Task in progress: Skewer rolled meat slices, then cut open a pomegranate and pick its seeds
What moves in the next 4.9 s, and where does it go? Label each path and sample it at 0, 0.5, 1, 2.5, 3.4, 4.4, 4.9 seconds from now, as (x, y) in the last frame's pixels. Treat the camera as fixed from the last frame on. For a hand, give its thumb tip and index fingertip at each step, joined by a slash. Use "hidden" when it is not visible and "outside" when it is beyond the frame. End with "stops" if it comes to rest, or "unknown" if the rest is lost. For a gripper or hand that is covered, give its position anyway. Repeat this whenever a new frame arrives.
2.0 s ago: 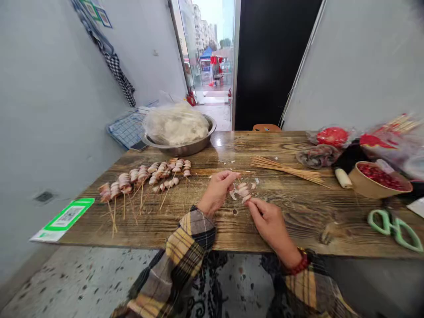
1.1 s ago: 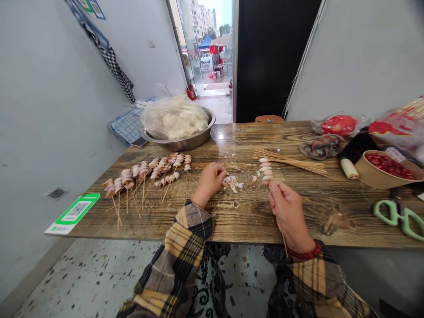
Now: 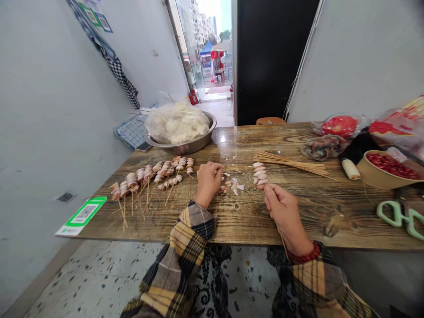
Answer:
bamboo skewer with rolled meat: (261, 178) (259, 177) (259, 178) (241, 186) stops
small rolled meat slice: hidden hidden (225, 175) (232, 171) stops
left hand: (220, 170)/(223, 170) (226, 179)/(226, 181) (226, 174)/(228, 173) (233, 168)/(231, 167) (232, 167)/(229, 168) (236, 167)/(231, 170) (238, 169)/(234, 171)
right hand: (265, 186)/(259, 188) (264, 187)/(257, 188) (263, 187)/(256, 190) (249, 197)/(244, 202) stops

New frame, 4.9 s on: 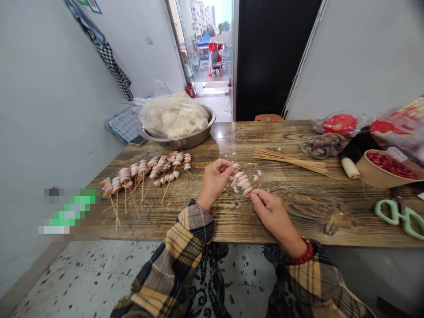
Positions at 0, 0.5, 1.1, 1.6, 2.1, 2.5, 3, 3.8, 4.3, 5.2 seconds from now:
bamboo skewer with rolled meat: (244, 184) (247, 182) (248, 179) (245, 174) (259, 172) (262, 172) (257, 176) (255, 180) (253, 181) (248, 184)
left hand: (240, 166)/(235, 168) (241, 170)/(240, 171) (250, 174)/(250, 178) (248, 172)/(248, 173) (262, 171)/(269, 174) (268, 177)/(273, 183) (255, 164)/(260, 166) (255, 163)/(259, 167) (246, 160)/(251, 164) (241, 161)/(246, 168)
right hand: (252, 195)/(245, 200) (252, 194)/(246, 199) (252, 191)/(245, 192) (253, 191)/(246, 190) (262, 192)/(256, 189) (265, 192)/(260, 190) (261, 190)/(252, 192) (259, 193)/(250, 195) (258, 193)/(249, 197) (255, 197)/(247, 201)

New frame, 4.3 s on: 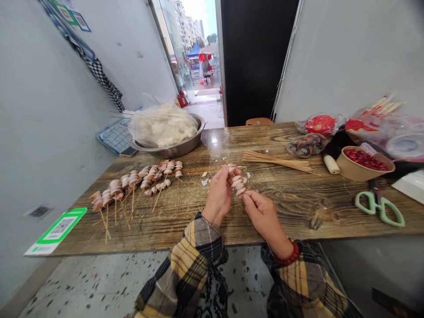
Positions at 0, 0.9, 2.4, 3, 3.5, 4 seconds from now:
bamboo skewer with rolled meat: (238, 185) (235, 187) (262, 178) (259, 179) (240, 189) (229, 198)
small rolled meat slice: hidden hidden (212, 192) (216, 192) (211, 182) (210, 179)
left hand: (230, 165)/(236, 168) (226, 166)/(233, 172) (206, 174)/(209, 175) (217, 193)/(217, 194) (213, 181)/(214, 184) (211, 180)/(213, 180)
right hand: (244, 196)/(237, 200) (242, 200)/(236, 204) (266, 187)/(260, 190) (263, 188)/(257, 191) (248, 200)/(242, 204) (238, 210)/(234, 218)

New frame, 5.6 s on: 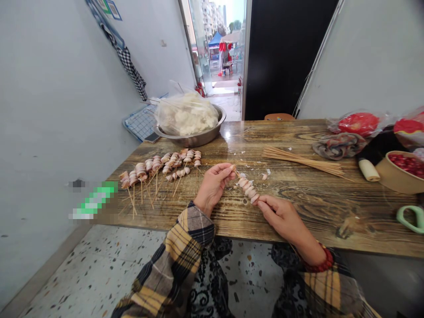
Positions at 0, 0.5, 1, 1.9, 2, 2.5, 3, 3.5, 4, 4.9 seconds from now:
bamboo skewer with rolled meat: (249, 189) (249, 190) (249, 189) (252, 187) (256, 181) (277, 173) (266, 178) (250, 186) stops
small rolled meat slice: (233, 168) (234, 169) (236, 172) (245, 176) hidden hidden hidden hidden hidden hidden
small rolled meat slice: hidden hidden hidden hidden hidden (244, 177) (243, 173) (240, 172) (236, 168) (235, 167)
left hand: (234, 170)/(232, 167) (235, 170)/(233, 166) (236, 169)/(237, 173) (246, 172)/(247, 180) (239, 168)/(245, 173) (246, 181)/(245, 183) (245, 175)/(241, 178) (241, 171)/(239, 171) (237, 169)/(234, 166) (236, 168)/(234, 166)
right hand: (259, 203)/(255, 211) (259, 203)/(257, 213) (259, 204)/(254, 211) (260, 201)/(253, 205) (265, 196)/(258, 198) (282, 187)/(274, 190) (274, 192)/(266, 195) (260, 201)/(255, 208) stops

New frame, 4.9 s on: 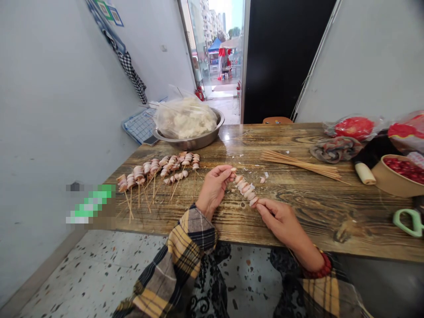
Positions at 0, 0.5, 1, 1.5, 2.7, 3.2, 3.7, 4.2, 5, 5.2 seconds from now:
bamboo skewer with rolled meat: (246, 190) (246, 190) (245, 189) (245, 188) (263, 171) (267, 169) (258, 176) (258, 179) (254, 182) (249, 187)
left hand: (233, 171)/(232, 169) (233, 172)/(228, 168) (234, 171)/(227, 167) (238, 174)/(232, 167) (270, 175)/(272, 179) (275, 180)/(276, 185) (260, 167)/(265, 170) (259, 167)/(265, 171) (246, 161)/(255, 167) (242, 159)/(247, 163)
right hand: (257, 206)/(252, 212) (257, 206)/(253, 212) (255, 205)/(250, 212) (255, 205)/(250, 212) (271, 196)/(263, 190) (273, 197)/(264, 192) (266, 199)/(257, 194) (266, 201)/(257, 199) (262, 202)/(254, 202) (258, 204)/(249, 205)

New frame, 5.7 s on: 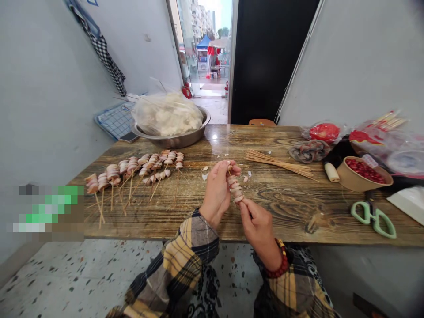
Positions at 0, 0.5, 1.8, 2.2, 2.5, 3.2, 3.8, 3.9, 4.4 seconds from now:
bamboo skewer with rolled meat: (235, 188) (236, 187) (251, 184) (239, 192) stops
small rolled meat slice: hidden hidden (233, 165) (224, 165) (223, 167) (223, 167) (225, 168) (224, 169) (225, 172)
left hand: (230, 162)/(234, 164) (231, 164)/(238, 167) (235, 166)/(234, 169) (225, 168)/(226, 169) (224, 168)/(225, 170) (224, 169)/(224, 170) (225, 170)/(224, 174) (225, 170)/(224, 173) (228, 171)/(222, 177)
right hand: (242, 205)/(235, 209) (243, 203)/(235, 208) (258, 199)/(251, 204) (249, 208)/(246, 215) (248, 208)/(245, 215) (248, 207)/(245, 214) (248, 207)/(245, 216) stops

